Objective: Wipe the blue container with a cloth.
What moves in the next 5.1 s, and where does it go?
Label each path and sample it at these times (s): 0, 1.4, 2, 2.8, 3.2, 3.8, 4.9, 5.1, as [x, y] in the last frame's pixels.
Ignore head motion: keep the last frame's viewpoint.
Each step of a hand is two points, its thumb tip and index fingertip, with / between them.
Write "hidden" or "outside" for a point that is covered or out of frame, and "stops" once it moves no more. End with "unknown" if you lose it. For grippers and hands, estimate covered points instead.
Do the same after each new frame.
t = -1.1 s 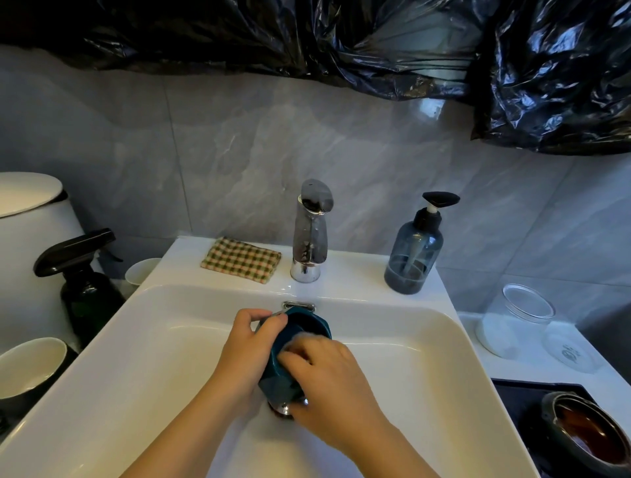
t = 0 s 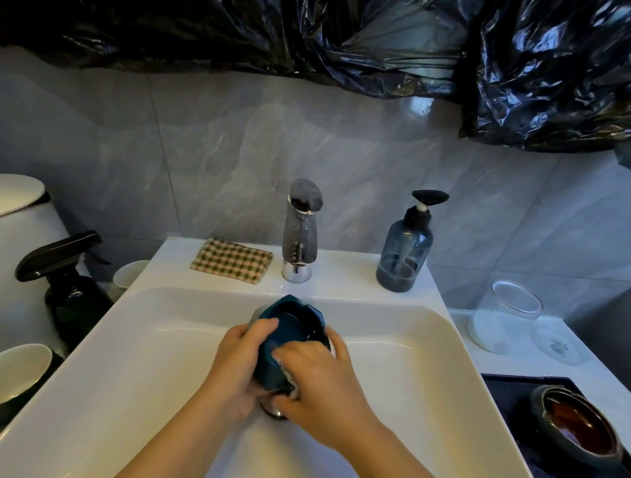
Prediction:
teal-blue faceted container: [287, 340] [296, 384] [311, 372] [292, 343] [333, 342] [619, 392] [513, 426] [503, 421]
gray dotted cloth: [289, 380] [310, 340] [337, 332] [341, 379] [399, 394] outside outside outside
left hand: [280, 321]/[278, 322] [306, 363]/[300, 332] [322, 360]/[309, 322] [268, 331]/[271, 328] [312, 327]/[304, 325] [614, 392]/[571, 369] [522, 434]/[478, 430] [511, 425]/[472, 423]
right hand: [272, 387]/[264, 354] [307, 340]/[289, 309] [345, 342]/[320, 316] [341, 323]/[329, 337] [388, 322]/[390, 330] outside outside outside

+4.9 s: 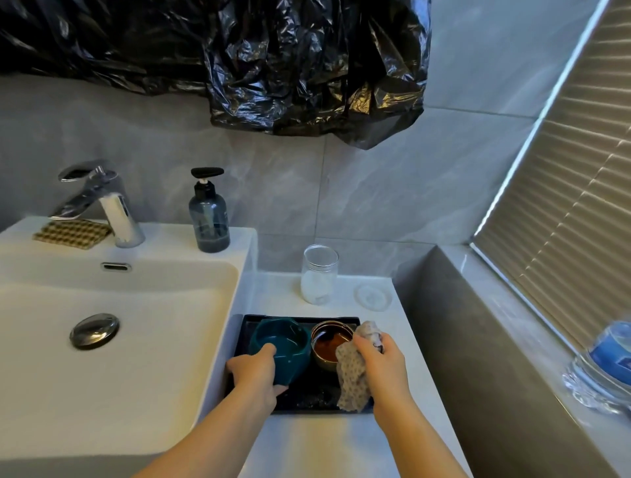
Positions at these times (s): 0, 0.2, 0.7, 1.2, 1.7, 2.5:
gray dotted cloth: [354, 370] [358, 372] [349, 370] [345, 368] [317, 405] [310, 433]
left hand: [274, 349]/[255, 352] [274, 345]/[258, 350] [264, 342]/[252, 343] [274, 338]/[275, 316] [305, 384]/[300, 378] outside/[271, 465]
right hand: [355, 334]/[354, 334] [359, 336]/[357, 336] [350, 334]/[351, 336] [349, 340]/[355, 336] [335, 382]/[330, 371] outside

